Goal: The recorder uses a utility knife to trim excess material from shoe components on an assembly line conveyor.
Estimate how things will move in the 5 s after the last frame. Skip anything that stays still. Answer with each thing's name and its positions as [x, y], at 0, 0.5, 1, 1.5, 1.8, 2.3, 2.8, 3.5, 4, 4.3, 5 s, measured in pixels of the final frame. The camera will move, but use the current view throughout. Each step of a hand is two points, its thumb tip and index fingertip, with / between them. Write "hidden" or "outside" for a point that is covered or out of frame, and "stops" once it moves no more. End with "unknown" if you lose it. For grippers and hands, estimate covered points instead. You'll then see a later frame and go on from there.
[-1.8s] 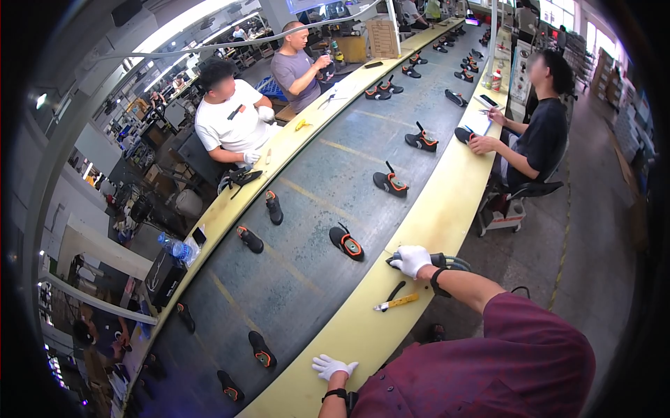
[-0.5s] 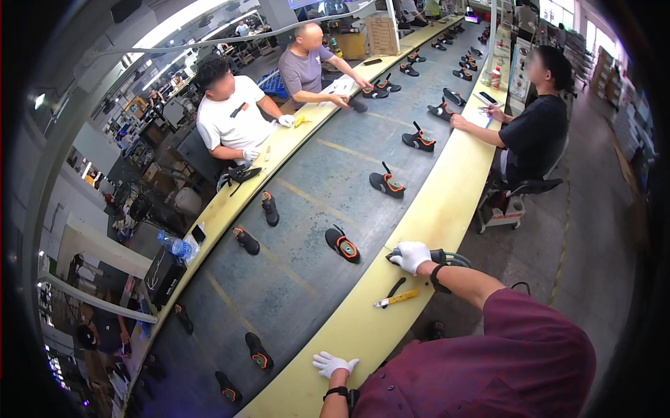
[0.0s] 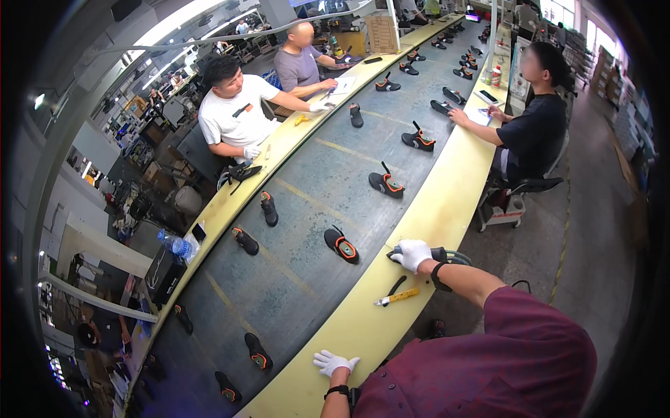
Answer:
right hand: [393, 257]/[402, 253] [395, 254]/[404, 251] [397, 250]/[406, 246] [400, 247]/[408, 242] [401, 246]/[409, 241] [403, 242]/[411, 238] [405, 240]/[413, 235] [408, 236]/[414, 230] [410, 233]/[417, 228] stops

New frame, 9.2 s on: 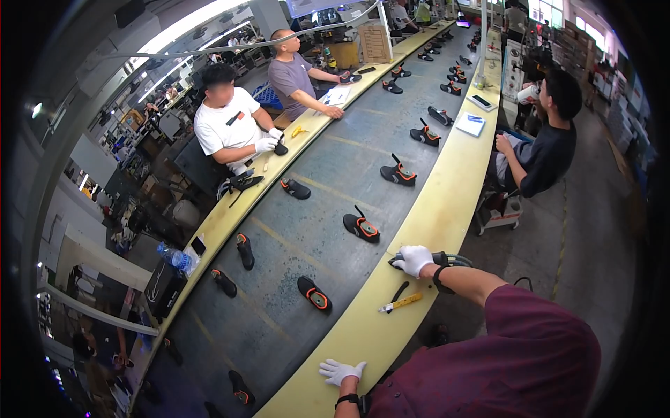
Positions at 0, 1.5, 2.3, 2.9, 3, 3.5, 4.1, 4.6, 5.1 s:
black shoe with orange trim: [314, 295] [314, 295] [314, 295] [314, 295] [314, 295] [314, 295] [305, 311] [352, 334] [366, 337]
right hand: [395, 263]/[405, 258] [395, 264]/[404, 259] [396, 263]/[405, 259] [397, 261]/[406, 255] [397, 261]/[406, 256] [401, 259]/[406, 251] [402, 258]/[405, 250] [401, 259]/[406, 251] [412, 301]/[409, 293]

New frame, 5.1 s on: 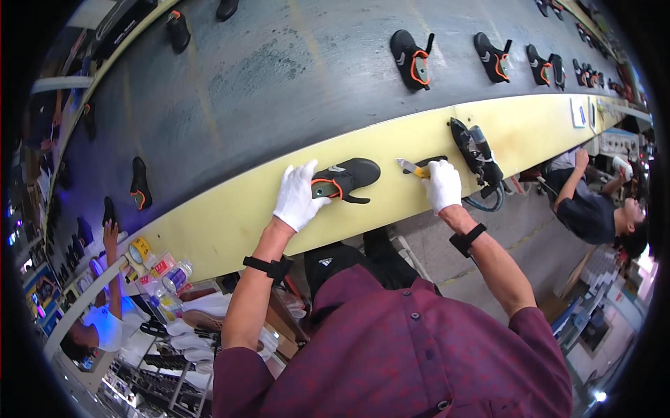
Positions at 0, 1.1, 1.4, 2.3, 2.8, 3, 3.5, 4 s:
yellow utility knife: [417, 169] [357, 172] [362, 167] [423, 170] stops
left hand: [324, 200]/[316, 171] [340, 195]/[322, 165] [336, 172]/[331, 168] [325, 171]/[322, 168] [320, 162]/[323, 157] [314, 161]/[316, 158] [353, 188]/[358, 198] [357, 199]/[351, 203]
right hand: [426, 179]/[431, 170] [372, 182]/[371, 178] [371, 175]/[370, 173] [361, 191]/[345, 180] [354, 190]/[336, 183] [351, 193]/[331, 189] [346, 185]/[337, 179] [347, 189]/[343, 183]

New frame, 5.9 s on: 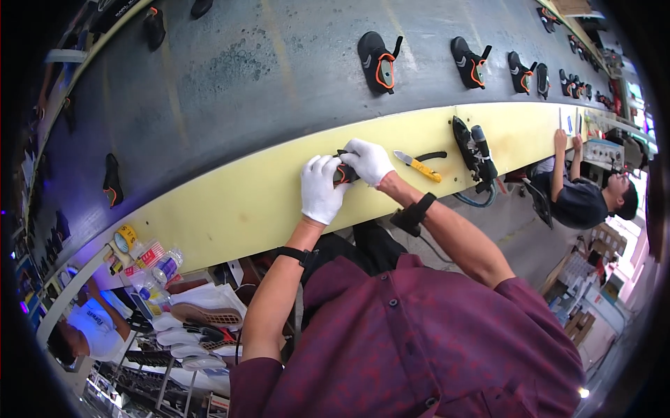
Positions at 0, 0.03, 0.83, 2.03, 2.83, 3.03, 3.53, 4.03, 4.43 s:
black shoe with orange trim: [344, 170] [344, 169] [343, 168] [322, 161] [201, 107] stops
black shoe with orange trim: [377, 63] [377, 63] [377, 63] [377, 63] [357, 85] [356, 143] [363, 152] [365, 163] [359, 164]
yellow utility knife: [418, 166] [418, 166] [418, 166] [418, 166] [418, 166] [418, 166] [415, 157] [370, 165] [375, 154]
left hand: [347, 185]/[338, 161] [347, 185]/[338, 161] [309, 194]/[287, 169] [323, 185]/[308, 176] [291, 129]/[271, 116] [357, 175]/[329, 138] [347, 180]/[340, 151] [347, 186]/[341, 157] [342, 180]/[337, 153]
right hand: [343, 156]/[347, 154] [342, 155]/[346, 153] [358, 156]/[360, 144] [368, 133]/[370, 122] [348, 100]/[362, 98] [348, 177]/[348, 163] [418, 169]/[422, 164] [386, 174]/[382, 171] [387, 163]/[383, 160]

